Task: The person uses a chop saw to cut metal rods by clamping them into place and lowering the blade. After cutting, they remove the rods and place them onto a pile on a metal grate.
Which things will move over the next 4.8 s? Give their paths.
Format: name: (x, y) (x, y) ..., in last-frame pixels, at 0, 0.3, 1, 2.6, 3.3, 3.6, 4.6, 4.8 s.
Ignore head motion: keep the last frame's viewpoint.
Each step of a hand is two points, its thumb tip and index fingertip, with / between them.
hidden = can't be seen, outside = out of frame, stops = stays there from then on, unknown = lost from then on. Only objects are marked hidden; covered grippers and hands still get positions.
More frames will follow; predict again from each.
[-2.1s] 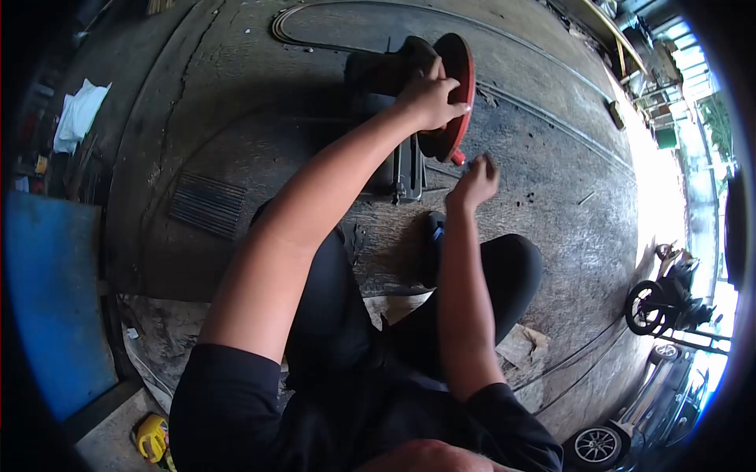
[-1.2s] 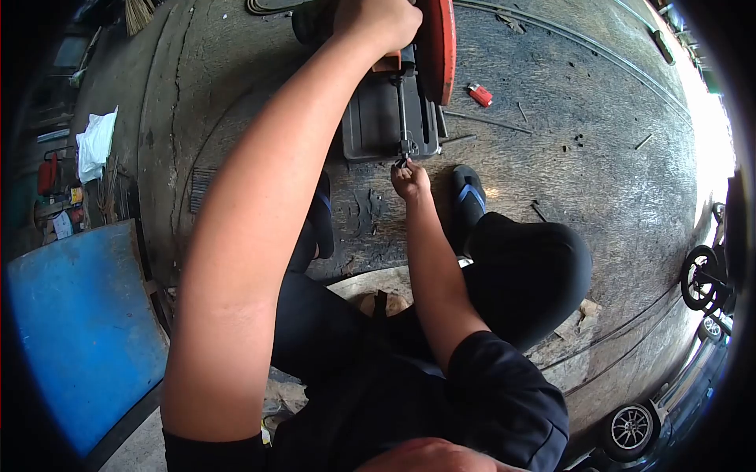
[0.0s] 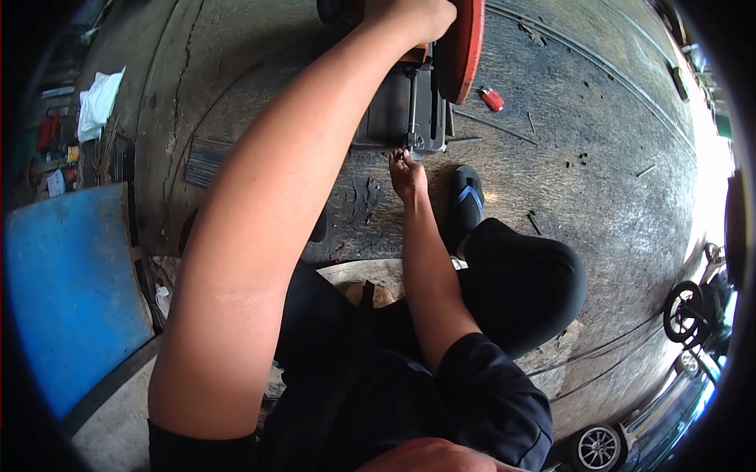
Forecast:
silver vise crank handle: (404, 153) (411, 158) (417, 153) (410, 149) (409, 155) (408, 159) (407, 159) (412, 168)
right hand: (405, 152)/(403, 150) (419, 157)/(409, 151) (416, 152)/(421, 154) unknown

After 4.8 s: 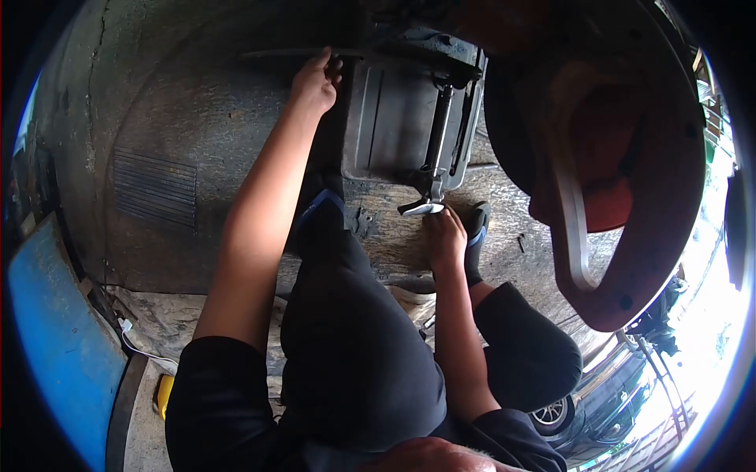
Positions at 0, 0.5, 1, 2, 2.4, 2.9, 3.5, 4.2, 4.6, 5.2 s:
long metal rod: (352, 53) (362, 54) (364, 54) (401, 56) (375, 54) (514, 89) (492, 83) (504, 92) stops
left hand: (326, 49)/(327, 52) (335, 47)/(334, 48) (340, 47)/(339, 47) (356, 58)/(351, 53) (341, 58)/(337, 45) (346, 79)/(347, 59) (352, 70)/(354, 52) (357, 68)/(360, 50) (359, 69)/(361, 51) (375, 69)/(378, 53)
right hand: (444, 215)/(442, 205) (395, 248)/(390, 254) (434, 220)/(437, 211) (514, 174)/(516, 168) (519, 97)/(521, 85) (518, 94)/(514, 86) (494, 94)/(487, 88) (513, 100)/(507, 91) (505, 96)/(498, 86) (508, 98)/(502, 92)

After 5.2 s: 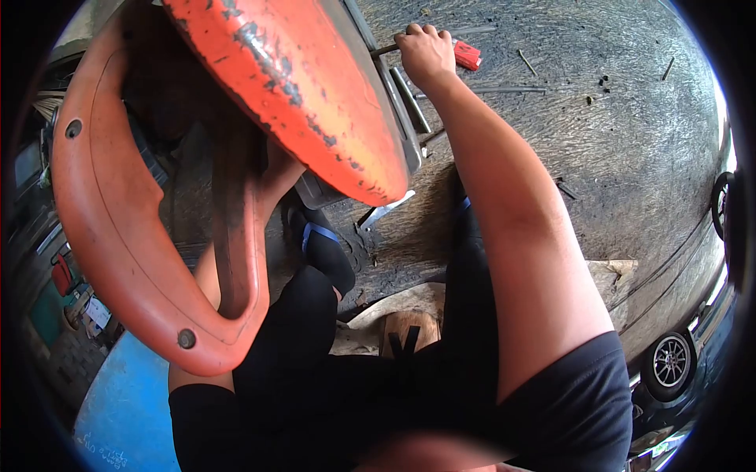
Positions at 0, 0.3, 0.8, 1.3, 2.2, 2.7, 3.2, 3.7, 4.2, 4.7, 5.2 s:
red chop saw: (283, 100) (283, 100) (263, 53) (230, 42) (212, 34) stops
long metal rod: (390, 48) (385, 48) (387, 49) (389, 49) (391, 46) (404, 46) (426, 41) stops
shorter metal rod: (489, 90) (489, 90) (489, 90) (489, 90) (489, 90) (489, 90) (489, 90) (484, 90) (484, 68) (467, 63) (459, 56)
left hand: (259, 127)/(253, 114) (354, 162)/(355, 146) (341, 349)/(372, 347) (221, 264)/(252, 258) (400, 70)/(414, 74) (398, 44)/(415, 42) (401, 43)/(409, 43) (403, 43)/(408, 43) (406, 44)/(411, 46) (403, 46)/(424, 45) (385, 69)/(426, 48)
right hand: (406, 47)/(401, 45) (405, 45)/(402, 45) (407, 45)/(402, 43) (413, 44)/(410, 44) (417, 44)/(414, 42) (431, 47)/(429, 42) (476, 43)/(482, 37) (503, 78)/(509, 92) (512, 49)/(502, 52) (491, 25)/(483, 37) (485, 28)/(476, 32)

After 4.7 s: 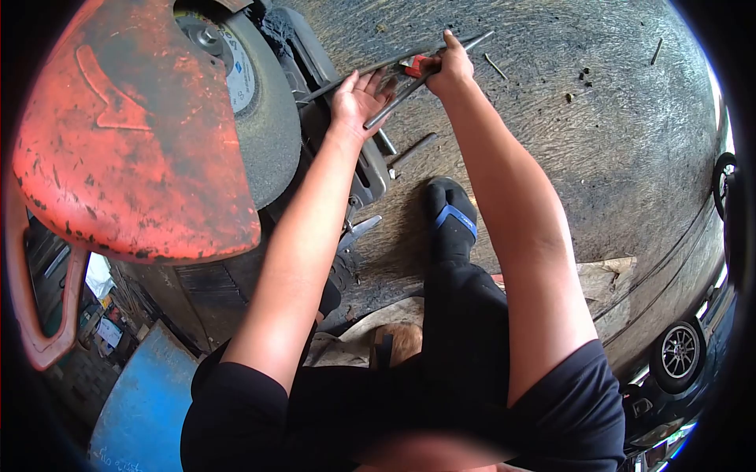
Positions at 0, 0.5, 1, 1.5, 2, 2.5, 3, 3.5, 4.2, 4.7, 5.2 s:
shorter metal rod: (425, 78) (413, 72) (403, 66) (400, 66) (397, 56) (393, 59) stops
left hand: (355, 72)/(379, 66) (336, 100)/(375, 72) (347, 74)/(373, 67) (344, 76)/(362, 72) (344, 66)/(363, 61) (335, 73)/(353, 67) (337, 69)/(357, 67) (337, 68)/(356, 67) (338, 67)/(359, 66) (346, 66)/(358, 64) (344, 65)/(361, 63)
right hand: (446, 33)/(440, 47) (442, 37)/(431, 43) (434, 35)/(423, 41) (422, 41)/(414, 47) (421, 37)/(421, 36) (427, 40)/(418, 43) (423, 39)/(416, 41) (421, 38)/(413, 42) (413, 36)/(410, 40) stops

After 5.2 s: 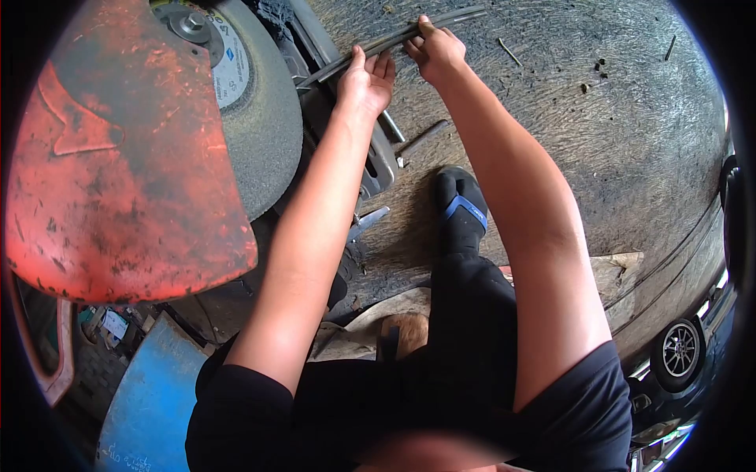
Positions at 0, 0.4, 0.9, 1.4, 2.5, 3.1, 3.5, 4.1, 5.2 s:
red chop saw: (125, 171) (125, 171) (125, 171) (125, 171) (212, 135) (219, 132) stops
left hand: (349, 48)/(367, 46) (347, 47)/(367, 45) (363, 59)/(379, 62) unknown

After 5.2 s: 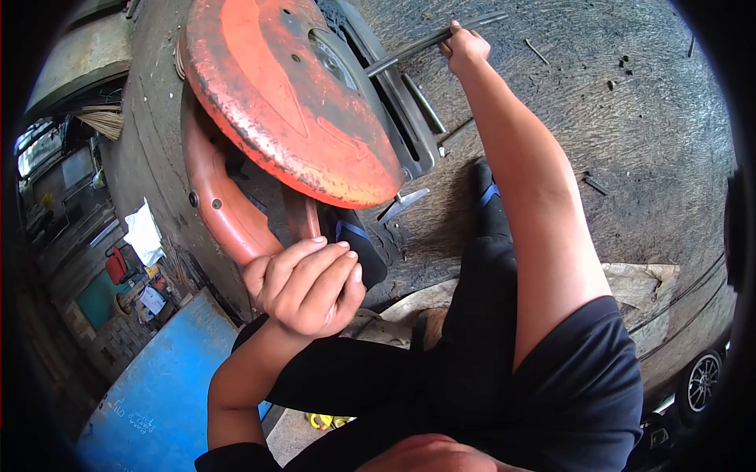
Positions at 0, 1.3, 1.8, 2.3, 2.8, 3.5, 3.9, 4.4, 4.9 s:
right hand: (451, 23)/(456, 27) (468, 27)/(467, 32) (456, 27)/(458, 30) stops

